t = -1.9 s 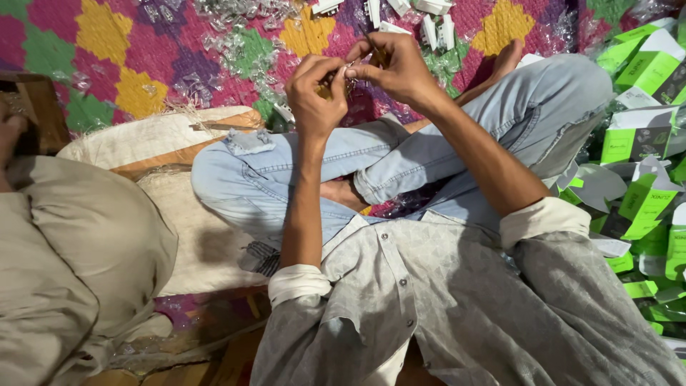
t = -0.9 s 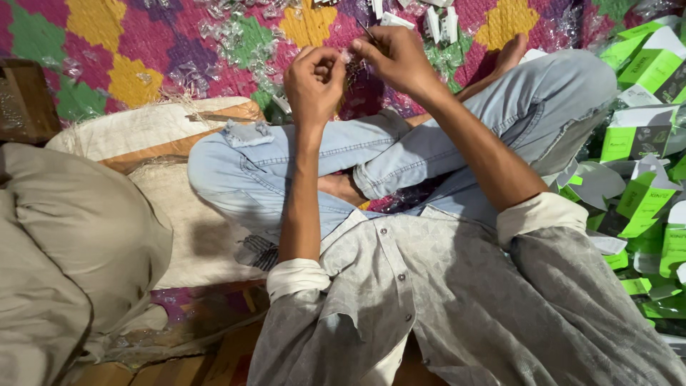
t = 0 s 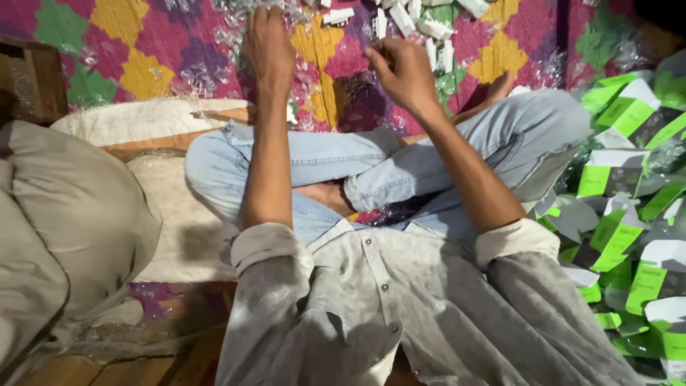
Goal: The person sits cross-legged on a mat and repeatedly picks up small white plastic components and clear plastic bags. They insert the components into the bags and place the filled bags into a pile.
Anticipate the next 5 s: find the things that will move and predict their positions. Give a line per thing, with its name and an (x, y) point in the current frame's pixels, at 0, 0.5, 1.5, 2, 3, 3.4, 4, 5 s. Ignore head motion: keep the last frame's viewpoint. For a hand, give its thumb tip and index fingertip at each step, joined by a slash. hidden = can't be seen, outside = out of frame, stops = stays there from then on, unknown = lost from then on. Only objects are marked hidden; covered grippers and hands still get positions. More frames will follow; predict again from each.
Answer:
small screwdriver with amber handle: (383, 54) (379, 49) (399, 91) (404, 99) (403, 97) (394, 94) (377, 98) (423, 43)
small clear plastic piece: hidden (298, 38) (363, 94) (372, 95) (382, 87) (380, 90) (360, 91) (331, 66)
left hand: (274, 30)/(275, 5) (297, 35)/(298, 31) (365, 99)/(361, 98) (367, 98)/(368, 96) (378, 84)/(378, 81) (376, 90)/(373, 85) (351, 96)/(354, 83) (328, 74)/(329, 65)
right hand: (369, 56)/(369, 63) (365, 51)/(366, 58) (372, 96)/(374, 95) (377, 99)/(379, 91) (398, 94)/(398, 70) (393, 100)/(394, 90) (376, 102)/(384, 94) (408, 29)/(410, 36)

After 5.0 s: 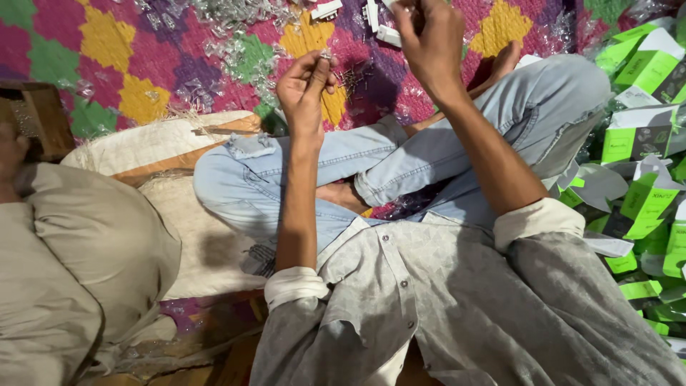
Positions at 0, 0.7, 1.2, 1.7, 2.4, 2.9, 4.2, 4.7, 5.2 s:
small screwdriver with amber handle: (417, 18) (363, 56) (356, 50) (357, 48) (381, 9) (362, 10) (333, 22) (344, 29) (336, 37)
small clear plastic piece: hidden hidden hidden hidden hidden hidden (314, 40) (313, 37) (301, 33)
left hand: (324, 64)/(324, 55) (326, 65)/(326, 62) (322, 55)/(319, 55) (323, 55)/(322, 61) (241, 59)/(218, 40) outside (310, 43)/(307, 40) (314, 43)/(312, 35) (299, 38)/(298, 35)
right hand: (400, 6)/(403, 13) (334, 67)/(335, 57) (333, 59)/(335, 59) (331, 57)/(330, 56) (366, 10)/(366, 12) (356, 14)/(355, 15) (319, 40)/(323, 45) (316, 42)/(321, 45) (327, 21)/(320, 21)

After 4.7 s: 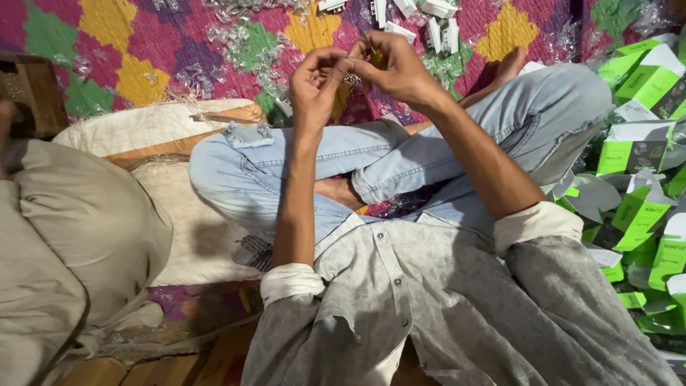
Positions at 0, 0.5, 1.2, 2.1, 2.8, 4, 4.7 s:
small screwdriver with amber handle: (376, 55) (368, 61) (358, 69) (390, 60) (374, 72) (392, 86) (415, 60)
small clear plastic piece: (345, 59) (332, 52) (342, 66) (338, 60) (339, 69) (360, 78) (346, 71)
left hand: (346, 65)/(343, 56) (329, 56)/(329, 53) (339, 64)/(337, 56) (335, 67)/(331, 56) (336, 72)/(337, 65) (356, 80)/(354, 75) (344, 75)/(348, 74)
right hand: (348, 65)/(352, 67) (361, 46)/(353, 44) (355, 76)/(355, 64) (363, 60)/(359, 42) (348, 74)/(352, 71) (369, 85)/(370, 72) (398, 57)/(396, 60)

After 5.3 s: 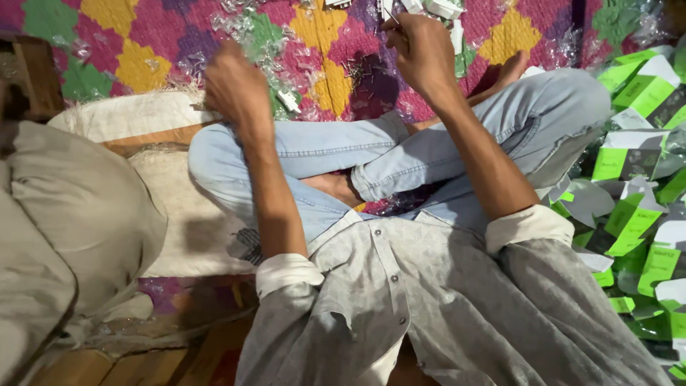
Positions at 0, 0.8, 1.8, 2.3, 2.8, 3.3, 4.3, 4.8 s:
small screwdriver with amber handle: (396, 23) (375, 35) (357, 44) (366, 46) (380, 36) (353, 51) (408, 51) (409, 136)
small clear plastic piece: hidden hidden (336, 48) (336, 49) (341, 39) (335, 44) (369, 70) (384, 135)
left hand: (245, 67)/(236, 54) outside (337, 51)/(338, 46) (341, 49)/(338, 49) (338, 43)/(338, 39) (334, 46)/(333, 38) (360, 82)/(357, 69) (381, 135)/(381, 133)
right hand: (395, 30)/(387, 27) (379, 46)/(372, 40) (346, 56)/(352, 58) (348, 49)/(353, 49) (360, 33)/(355, 34) (351, 53)/(348, 37) (386, 59)/(381, 46) (391, 139)/(395, 130)

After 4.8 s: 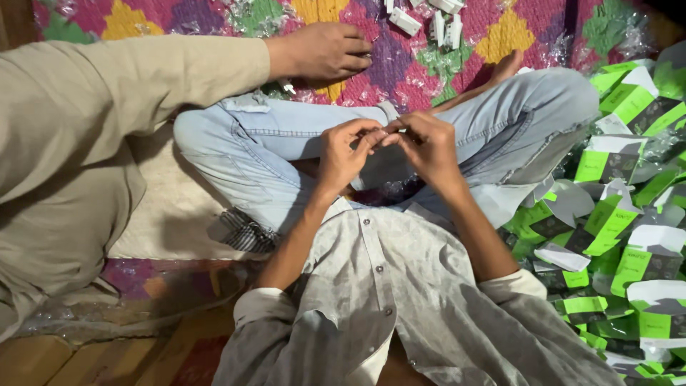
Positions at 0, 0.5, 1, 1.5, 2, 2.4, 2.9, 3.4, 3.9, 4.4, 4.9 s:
small screwdriver with amber handle: (408, 133) (386, 144) (381, 155) (391, 138) (403, 140) (398, 123) (369, 44) (354, 82) hidden hidden hidden
small clear plastic piece: (384, 131) (370, 139) (371, 142) (370, 143) (376, 142) (369, 129) (327, 86) (326, 83) (325, 77) (327, 78) (334, 79)
left hand: (380, 131)/(381, 129) (367, 129)/(368, 130) (363, 132)/(369, 126) (363, 140)/(363, 138) (374, 141)/(369, 144) (369, 125)/(363, 130) (320, 86)/(320, 94) (317, 79)/(318, 90) (318, 77)/(321, 88) (318, 76)/(319, 87) (326, 77)/(327, 87)
right hand: (390, 134)/(395, 126) (387, 139)/(384, 140) (383, 145)/(383, 147) (371, 146)/(383, 139) (378, 140)/(381, 137) (375, 123)/(377, 118) (365, 63)/(367, 56) (360, 97)/(347, 74) (412, 45)/(401, 35) (360, 105)/(358, 89) (372, 65)/(373, 56)

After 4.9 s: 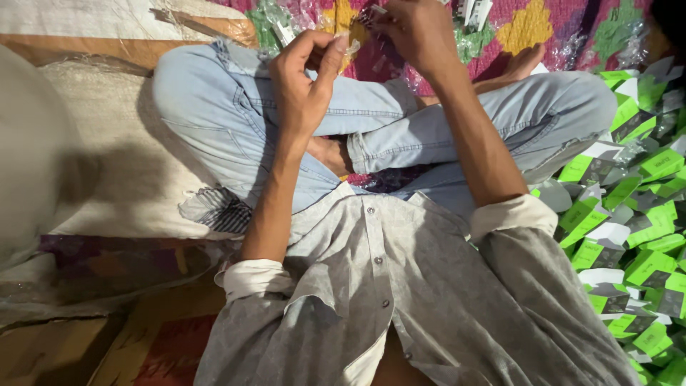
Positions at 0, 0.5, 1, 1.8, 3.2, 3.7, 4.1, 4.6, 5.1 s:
right hand: (378, 26)/(382, 16) (374, 32)/(389, 13) (394, 24)/(394, 8) (407, 6)/outside (406, 0)/outside outside outside outside outside

